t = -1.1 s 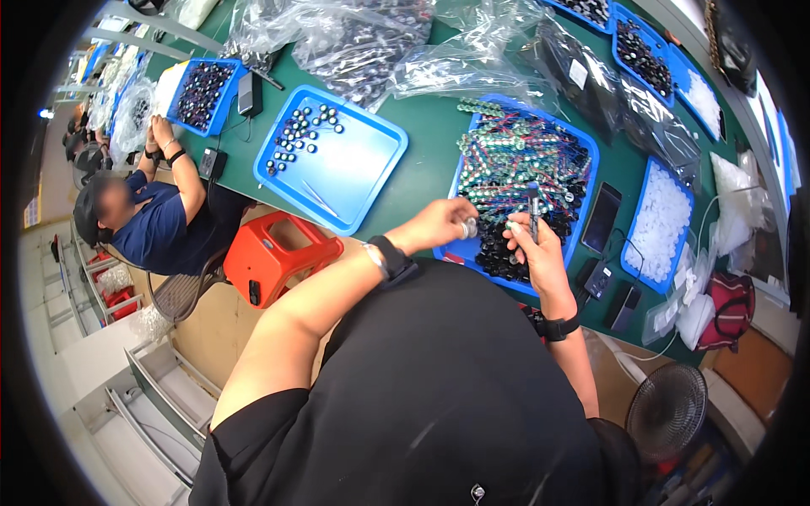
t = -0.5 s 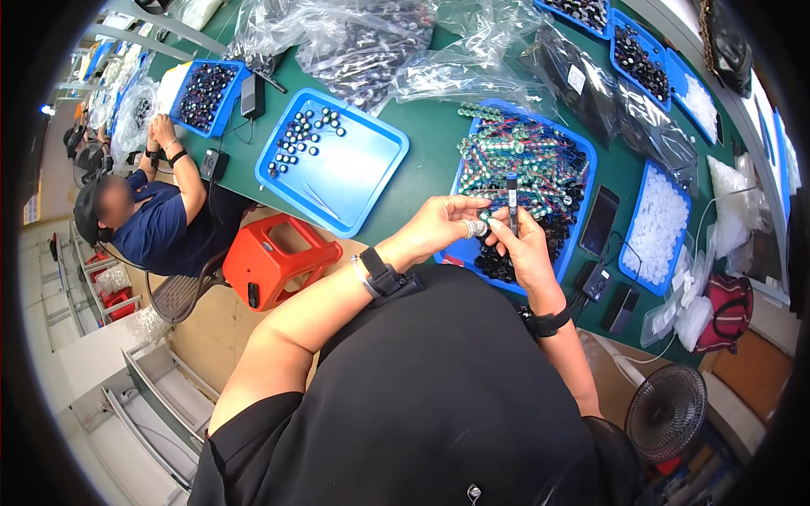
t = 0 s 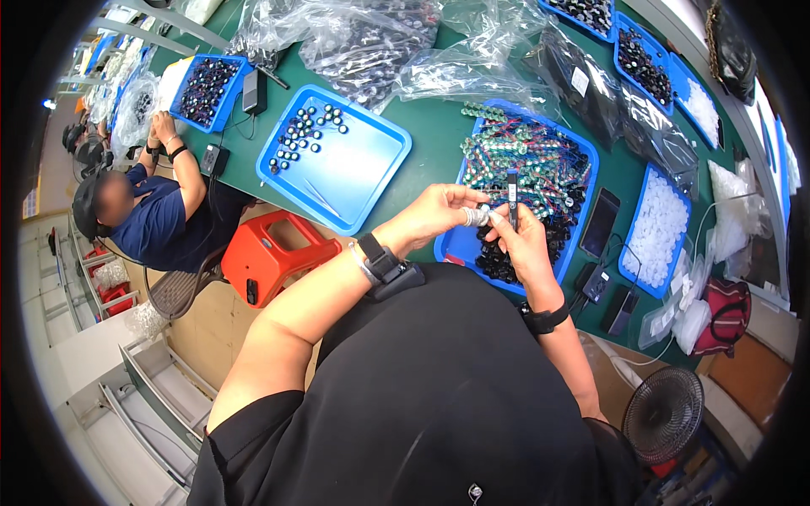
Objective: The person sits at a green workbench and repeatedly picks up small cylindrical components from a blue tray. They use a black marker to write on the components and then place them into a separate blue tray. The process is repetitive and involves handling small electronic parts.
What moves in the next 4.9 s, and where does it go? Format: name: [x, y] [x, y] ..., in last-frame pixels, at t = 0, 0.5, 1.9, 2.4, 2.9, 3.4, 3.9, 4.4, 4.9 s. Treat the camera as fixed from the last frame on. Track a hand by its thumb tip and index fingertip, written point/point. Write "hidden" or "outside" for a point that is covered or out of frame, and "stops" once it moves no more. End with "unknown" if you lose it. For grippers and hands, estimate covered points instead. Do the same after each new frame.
black marker pen: [513, 202] [507, 192] [512, 259] [504, 230] [517, 211] [526, 204] [510, 207] [534, 203] [540, 211]
small black cylindrical component: hidden hidden hidden [465, 220] [492, 228] [495, 221] [494, 221] [397, 159] hidden
left hand: [481, 216]/[486, 199] [488, 196]/[488, 188] [480, 267]/[491, 256] [458, 229]/[469, 217] [484, 230]/[492, 217] [488, 229]/[497, 209] [487, 221]/[491, 214] [395, 151]/[396, 148] [326, 143]/[308, 121]
right hand: [495, 214]/[495, 215] [494, 210]/[491, 206] [507, 270]/[506, 272] [493, 237]/[490, 234] [505, 230]/[501, 225] [508, 224]/[505, 220] [500, 225]/[494, 220] [517, 217]/[514, 214] [524, 226]/[521, 220]

